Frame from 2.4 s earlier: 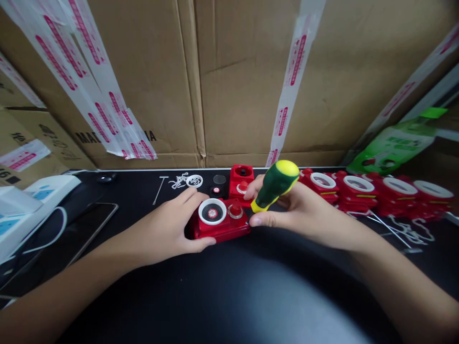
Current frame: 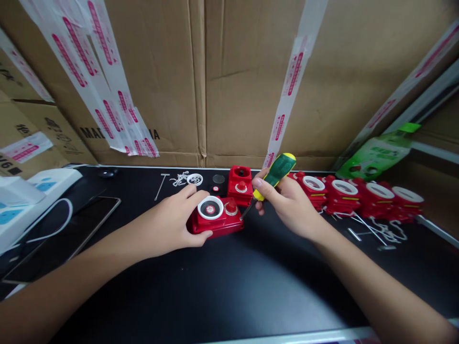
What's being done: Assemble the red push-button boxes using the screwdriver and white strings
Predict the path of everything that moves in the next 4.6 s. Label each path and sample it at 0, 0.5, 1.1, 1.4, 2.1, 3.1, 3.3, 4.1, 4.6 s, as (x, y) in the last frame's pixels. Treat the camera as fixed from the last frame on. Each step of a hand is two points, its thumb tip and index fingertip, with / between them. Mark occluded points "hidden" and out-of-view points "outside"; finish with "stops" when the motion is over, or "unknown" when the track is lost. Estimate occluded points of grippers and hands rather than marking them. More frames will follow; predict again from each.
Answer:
green and yellow screwdriver: (271, 179) (271, 179) (265, 177) (261, 178) (269, 180) (265, 177) (264, 177) (269, 181) (265, 176)
left hand: (208, 231)/(213, 203) (208, 232)/(213, 205) (212, 228)/(210, 208) (213, 228)/(210, 208) (213, 228)/(210, 205) (214, 230)/(214, 187) (214, 231)/(215, 189) (210, 240)/(216, 190) (209, 235)/(215, 193)
right hand: (251, 177)/(253, 187) (247, 195)/(249, 188) (246, 199)/(246, 188) (250, 203)/(250, 189) (247, 198)/(243, 187) (249, 201)/(239, 182) (247, 201)/(239, 182) (248, 199)/(240, 184) (253, 198)/(244, 175)

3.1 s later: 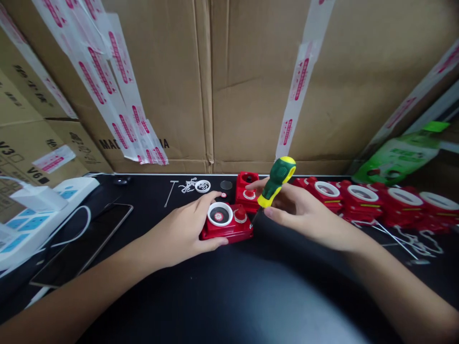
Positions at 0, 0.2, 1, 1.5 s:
left hand: (223, 238)/(222, 195) (223, 239)/(223, 196) (219, 249)/(224, 197) (218, 244)/(223, 201)
right hand: (258, 210)/(247, 190) (257, 209)/(247, 189) (257, 207)/(248, 192) (262, 206)/(253, 182)

